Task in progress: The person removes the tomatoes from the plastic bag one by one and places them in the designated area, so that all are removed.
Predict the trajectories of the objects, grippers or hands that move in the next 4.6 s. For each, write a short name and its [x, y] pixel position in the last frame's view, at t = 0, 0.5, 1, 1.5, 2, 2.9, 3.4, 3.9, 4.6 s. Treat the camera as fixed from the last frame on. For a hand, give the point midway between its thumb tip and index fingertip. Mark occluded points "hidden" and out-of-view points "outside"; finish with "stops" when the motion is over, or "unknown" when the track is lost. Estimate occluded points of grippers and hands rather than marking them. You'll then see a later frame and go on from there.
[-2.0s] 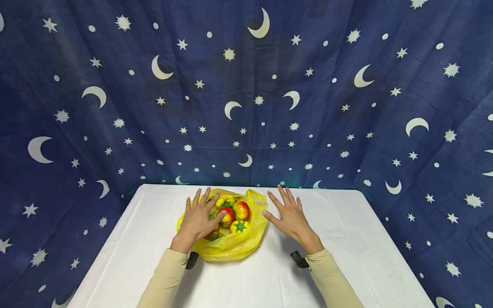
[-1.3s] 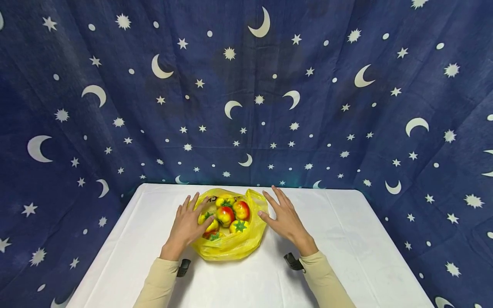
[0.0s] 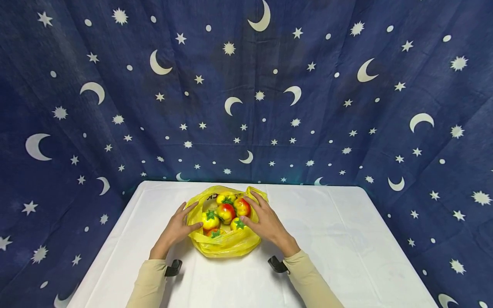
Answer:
yellow-red tomato: [238, 224] [238, 224] [236, 223] [235, 222] [240, 223] [241, 225] [241, 220] [243, 213] [257, 205]
right hand: [243, 208] [238, 210] [230, 213] [227, 218] [237, 221] [239, 226] [238, 221] [240, 214] [255, 204]

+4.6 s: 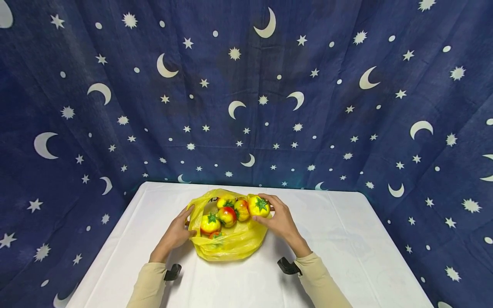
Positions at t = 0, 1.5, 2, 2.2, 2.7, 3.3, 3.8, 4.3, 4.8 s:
yellow-red tomato: [260, 207] [282, 201] stops
right hand: [257, 207] [282, 200] [286, 200] [285, 201] [285, 202] [282, 200] [287, 196] [278, 195] [265, 202]

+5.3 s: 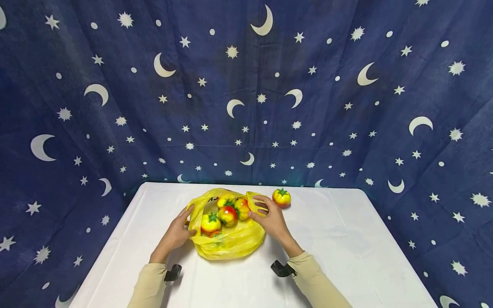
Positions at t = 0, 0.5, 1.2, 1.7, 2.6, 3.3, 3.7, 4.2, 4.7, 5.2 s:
yellow-red tomato: [216, 237] [216, 237] [216, 237] [216, 237] [218, 238] [218, 239] [219, 239] [222, 234] [223, 232] [228, 224]
right hand: [252, 206] [235, 216] [220, 227] [218, 229] [217, 240] [216, 244] [216, 241] [219, 235] [221, 231] [228, 220]

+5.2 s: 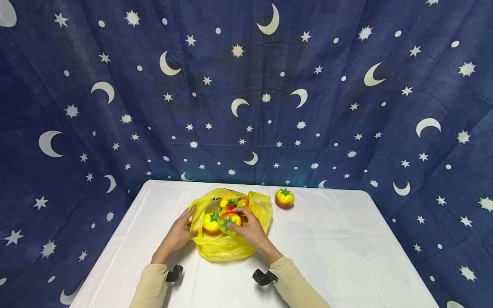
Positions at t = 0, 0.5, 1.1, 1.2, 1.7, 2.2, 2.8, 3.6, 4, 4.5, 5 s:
yellow-red tomato: [230, 223] [235, 219] [242, 216] [244, 215] [254, 212] [265, 209] [278, 207] [293, 205] [301, 202] [305, 201] [305, 200]
right hand: [231, 219] [235, 213] [242, 215] [244, 215] [254, 212] [265, 209] [280, 207] [296, 204] [303, 201] [308, 199] [310, 200]

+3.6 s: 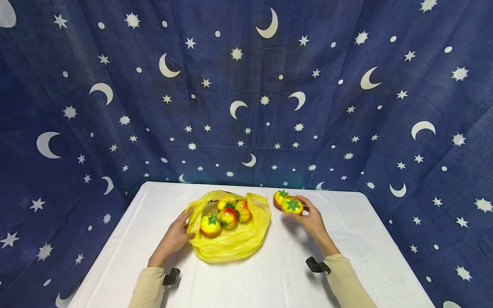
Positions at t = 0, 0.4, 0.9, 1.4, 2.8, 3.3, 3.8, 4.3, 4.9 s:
yellow-red tomato: [292, 206] [299, 203] stops
right hand: [295, 206] [301, 202] [306, 201] [308, 201] [307, 202] [309, 200] [305, 194] [295, 195] [274, 199]

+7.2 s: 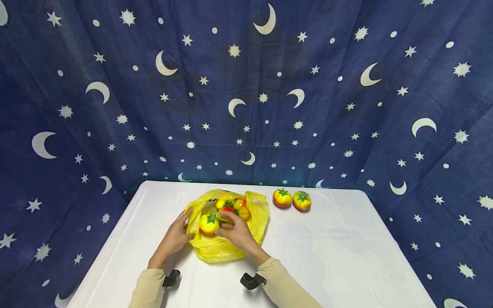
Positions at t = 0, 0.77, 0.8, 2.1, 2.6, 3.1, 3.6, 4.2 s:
right hand: [218, 223] [212, 227] stops

